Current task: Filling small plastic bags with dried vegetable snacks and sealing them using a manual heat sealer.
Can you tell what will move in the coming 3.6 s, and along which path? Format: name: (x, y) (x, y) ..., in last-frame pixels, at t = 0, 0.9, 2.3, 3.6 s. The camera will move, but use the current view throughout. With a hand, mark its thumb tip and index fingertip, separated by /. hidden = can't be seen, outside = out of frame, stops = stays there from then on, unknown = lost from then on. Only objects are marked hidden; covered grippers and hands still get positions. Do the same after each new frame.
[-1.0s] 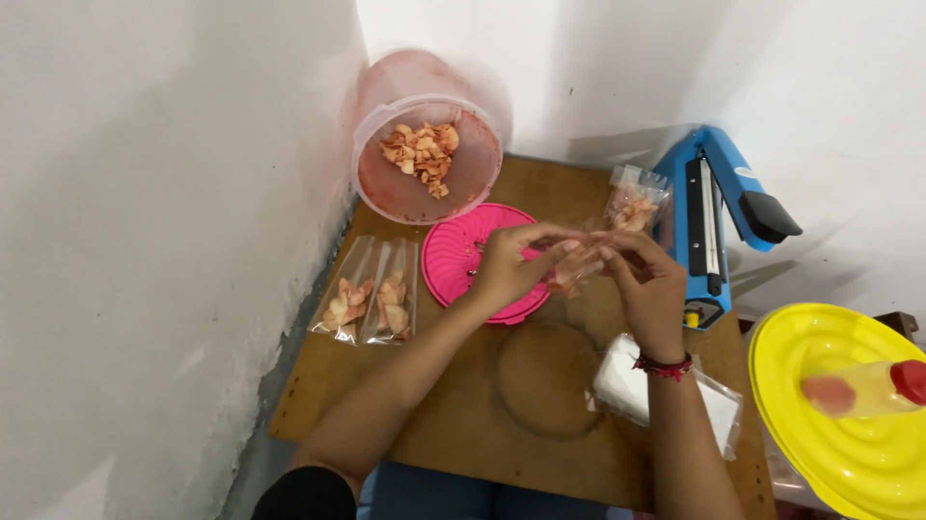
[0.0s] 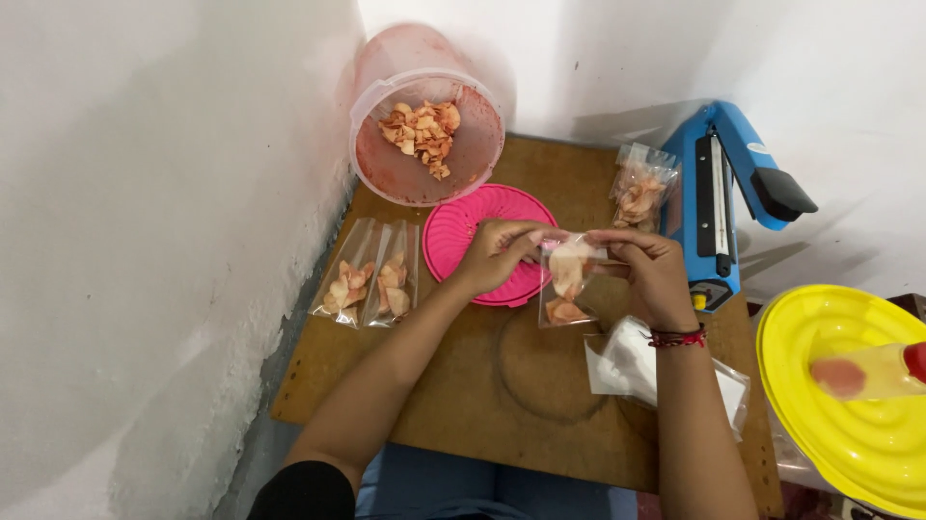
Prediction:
small clear bag of chips: (569, 280) (564, 260) (559, 254) (679, 189)
blue heat sealer lever with black grip: (758, 165) (758, 165) (758, 165) (741, 186)
left hand: (544, 232)/(562, 230) (562, 240)/(562, 246) (557, 240)/(551, 250) (702, 183)/(673, 197)
right hand: (606, 245)/(595, 233) (594, 241)/(600, 219) (644, 216)/(665, 186) (713, 189)/(728, 150)

